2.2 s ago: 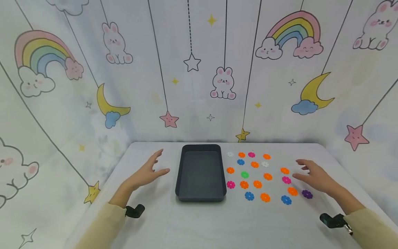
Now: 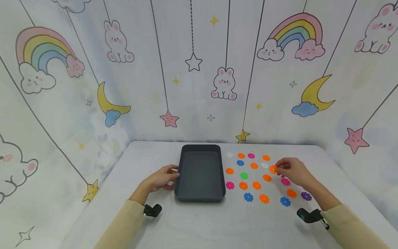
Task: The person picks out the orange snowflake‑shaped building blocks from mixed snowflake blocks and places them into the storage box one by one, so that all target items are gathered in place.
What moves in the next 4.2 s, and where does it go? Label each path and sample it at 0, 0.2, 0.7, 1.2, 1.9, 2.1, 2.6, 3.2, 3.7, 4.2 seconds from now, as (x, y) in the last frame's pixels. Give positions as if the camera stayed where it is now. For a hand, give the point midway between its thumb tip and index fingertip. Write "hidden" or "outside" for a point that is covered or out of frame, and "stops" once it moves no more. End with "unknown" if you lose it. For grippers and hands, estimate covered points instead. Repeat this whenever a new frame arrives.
orange snowflake block: (273, 169) (266, 170) (248, 170) (229, 172) (210, 176) (204, 178) (192, 184) (184, 186) stops
right hand: (277, 170) (270, 169) (251, 170) (232, 172) (213, 175) (208, 177) (195, 183) (188, 186) stops

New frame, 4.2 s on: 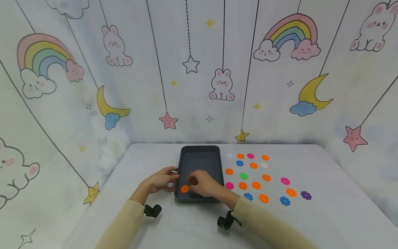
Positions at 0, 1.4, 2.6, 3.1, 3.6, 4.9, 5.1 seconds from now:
orange snowflake block: (291, 192) (291, 192) (290, 192) (291, 192) (285, 185) (225, 176) (218, 178)
right hand: (189, 187) (252, 177) (295, 192) (295, 191) (289, 185) (228, 176) (221, 176)

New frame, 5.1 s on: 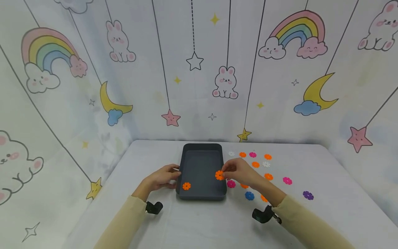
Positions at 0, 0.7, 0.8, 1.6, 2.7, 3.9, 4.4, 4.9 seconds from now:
orange snowflake block: (220, 176) (200, 185) (199, 187) (197, 190) stops
right hand: (224, 175) (203, 184) (201, 186) (200, 188) (255, 174) (271, 178) (272, 178) (267, 175)

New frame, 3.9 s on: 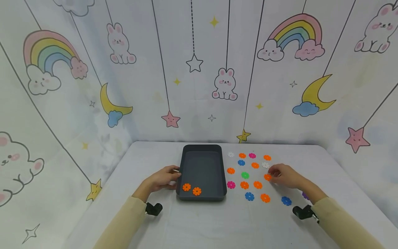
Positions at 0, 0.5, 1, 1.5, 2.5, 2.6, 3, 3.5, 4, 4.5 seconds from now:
orange snowflake block: (268, 177) (269, 177) (264, 176) (241, 173) (205, 177) (202, 178) (198, 179) stops
right hand: (270, 179) (272, 178) (267, 176) (244, 173) (208, 177) (206, 178) (201, 179) (199, 180) (209, 178) (238, 173)

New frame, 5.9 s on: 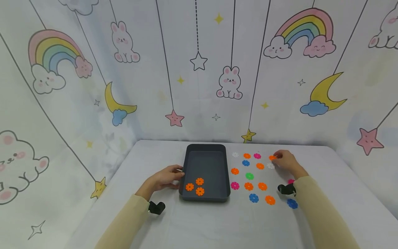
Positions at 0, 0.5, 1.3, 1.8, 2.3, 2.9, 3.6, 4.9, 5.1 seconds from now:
orange snowflake block: (272, 158) (275, 158) (262, 157) (239, 166) (221, 176) (209, 181) (209, 185) stops
right hand: (276, 159) (282, 159) (267, 157) (243, 166) (225, 175) (212, 180) (213, 183) (266, 164) (265, 166)

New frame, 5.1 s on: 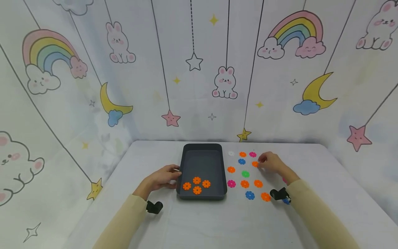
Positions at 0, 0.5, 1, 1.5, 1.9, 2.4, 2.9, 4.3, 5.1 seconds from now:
orange snowflake block: (256, 164) (253, 163) (248, 161) (224, 162) (210, 170) (207, 173) stops
right hand: (260, 164) (258, 164) (252, 161) (228, 162) (214, 169) (209, 172) (211, 170) (261, 184) (262, 181)

